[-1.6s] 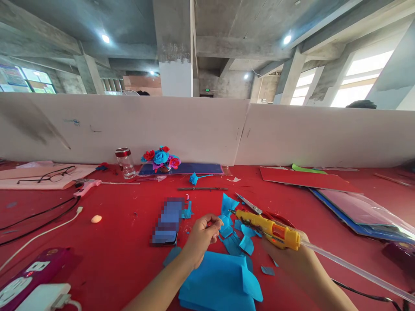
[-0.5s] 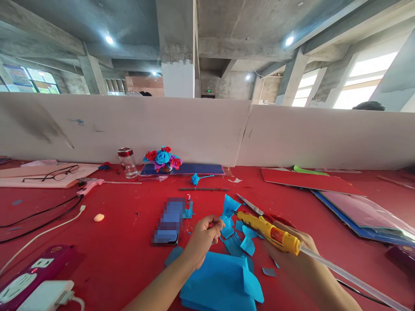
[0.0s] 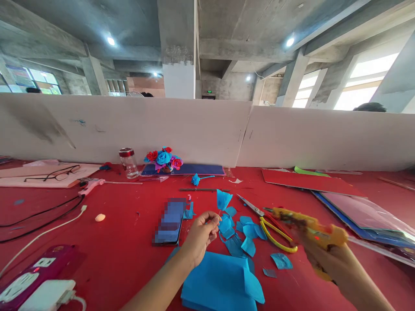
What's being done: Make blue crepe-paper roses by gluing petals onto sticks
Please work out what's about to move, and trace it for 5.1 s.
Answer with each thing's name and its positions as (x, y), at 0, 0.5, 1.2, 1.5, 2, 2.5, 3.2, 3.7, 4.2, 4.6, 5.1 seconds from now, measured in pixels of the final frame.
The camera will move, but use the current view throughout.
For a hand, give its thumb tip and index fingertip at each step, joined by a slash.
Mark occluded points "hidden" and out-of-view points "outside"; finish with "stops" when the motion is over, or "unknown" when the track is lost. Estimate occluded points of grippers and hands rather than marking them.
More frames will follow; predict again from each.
yellow hot glue gun: (311, 230) (331, 234) (325, 234) stops
blue crepe-paper rose on a stick: (224, 200) (213, 191) (205, 189) (206, 190) (215, 196) (219, 198) (219, 200) (220, 199) (222, 199) stops
blue crepe-paper petal: hidden hidden (233, 226) (235, 226) (237, 231) (239, 215) (233, 213) (235, 214) (229, 218) (224, 220) (225, 219)
left hand: (223, 217)/(219, 221) (213, 207)/(209, 211) (206, 203)/(203, 208) (207, 205)/(204, 209) (215, 210)/(211, 215) (215, 213)/(213, 218) (215, 213)/(213, 219) (215, 213)/(214, 219) (217, 213)/(216, 219) (223, 216)/(220, 221) (222, 215)/(220, 220)
right hand: (293, 230)/(298, 241) (334, 242)/(326, 249) (234, 234)/(226, 235) (235, 225)/(237, 229) (232, 230)/(238, 231) (236, 216)/(233, 218) (227, 213)/(228, 216) (228, 214)/(226, 217) (233, 231)/(225, 230) (230, 232)/(221, 229) (229, 231)/(217, 223)

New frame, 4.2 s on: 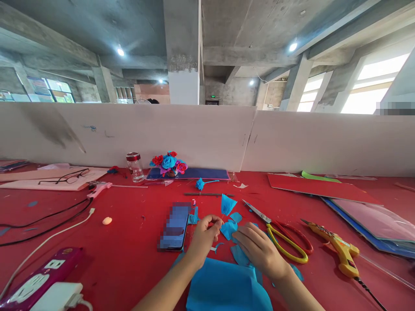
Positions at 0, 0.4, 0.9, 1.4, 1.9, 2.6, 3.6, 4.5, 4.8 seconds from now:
right hand: (240, 238)/(231, 237) (236, 239)/(227, 236) (235, 238)/(223, 230) (236, 239)/(228, 236) (237, 240)/(230, 237) (237, 239)/(228, 234) (239, 235)/(232, 234) (240, 229)/(231, 228) (239, 229)/(234, 230)

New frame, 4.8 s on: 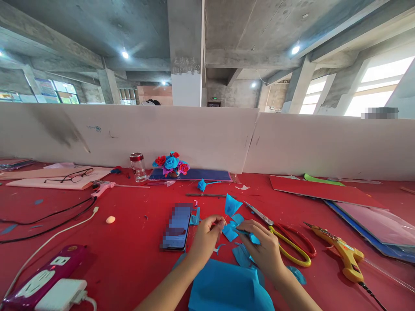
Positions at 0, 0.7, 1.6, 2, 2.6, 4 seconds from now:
blue crepe-paper petal: (242, 231) (243, 233) (243, 230) (244, 224) (244, 223) (246, 213)
right hand: (241, 230)/(236, 231) (243, 232)/(241, 237) (243, 232)/(237, 227) (242, 226)/(238, 225) (241, 225)/(240, 225) (248, 217)/(250, 218)

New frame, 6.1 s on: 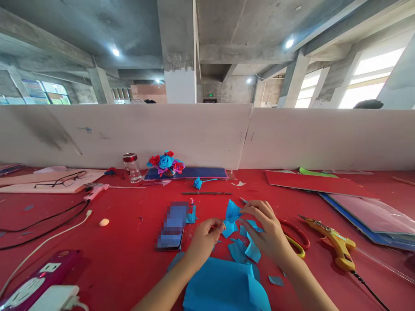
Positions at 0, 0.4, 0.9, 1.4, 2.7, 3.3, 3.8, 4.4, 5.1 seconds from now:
blue crepe-paper rose on a stick: (233, 211) (233, 211) (234, 212) (234, 212) (235, 216) (238, 217) (235, 208) (241, 229) (235, 227)
left hand: (225, 224)/(226, 230) (223, 224)/(226, 230) (223, 224)/(226, 230) (225, 225)/(228, 232) (210, 237)/(225, 229) (216, 231)/(227, 231) (224, 221)/(227, 225) (228, 229)/(228, 236) (224, 226)/(228, 231)
right hand: (244, 219)/(241, 213) (241, 219)/(240, 219) (242, 220)/(238, 222) (243, 221)/(238, 222) (241, 217)/(240, 217) (246, 210)/(247, 211) (248, 215)/(251, 212) (247, 232)/(250, 237) (248, 230)/(248, 234)

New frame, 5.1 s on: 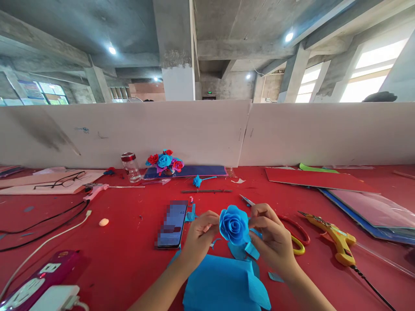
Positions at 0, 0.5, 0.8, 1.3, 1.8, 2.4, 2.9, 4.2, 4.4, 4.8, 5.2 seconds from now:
blue crepe-paper rose on a stick: (234, 225) (228, 203) (229, 204) (230, 205) (231, 206) (234, 208) (235, 209) (234, 207) (222, 198) (225, 201) (225, 201)
left hand: (223, 223)/(227, 229) (220, 217)/(222, 219) (219, 217)/(224, 219) (221, 218)/(225, 221) (220, 217)/(225, 221) (220, 218)/(226, 221) (221, 218)/(228, 221) (222, 219)/(227, 222) (221, 217)/(222, 218) (224, 221)/(224, 223) (225, 222)/(225, 225)
right hand: (246, 228)/(247, 231) (242, 211)/(238, 208) (242, 210)/(241, 207) (243, 212)/(241, 211) (241, 217)/(239, 217) (241, 219)/(240, 223) (242, 219)/(243, 226) (243, 219)/(244, 214) (250, 211)/(252, 208) (237, 210)/(237, 210) (236, 208)/(236, 213)

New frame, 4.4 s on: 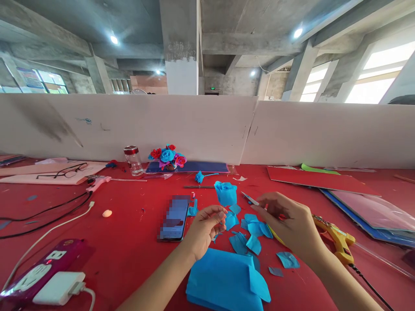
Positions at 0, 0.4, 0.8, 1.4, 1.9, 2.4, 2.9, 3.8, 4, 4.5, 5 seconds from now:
blue crepe-paper rose on a stick: (226, 194) (230, 197) (230, 197) (232, 203) (242, 229) (238, 230) (238, 240) (230, 200) (227, 201) (223, 204) (222, 204)
left hand: (225, 212)/(225, 214) (228, 216)/(228, 218) (229, 217)/(229, 220) (229, 218)/(230, 226) (229, 219)/(233, 227) (227, 219)/(231, 231) (233, 227)/(238, 242) (219, 211)/(217, 200) (223, 213)/(223, 204) (220, 211)/(220, 213) (219, 208)/(220, 210)
right hand: (255, 207)/(257, 205) (242, 206)/(242, 206) (241, 204)/(241, 208) (241, 210)/(241, 213) (255, 218)/(249, 216) (237, 226)/(232, 224) (233, 229)/(225, 219) (246, 216)/(237, 213) (246, 217)/(237, 213) (244, 219)/(235, 215) (237, 222)/(230, 221)

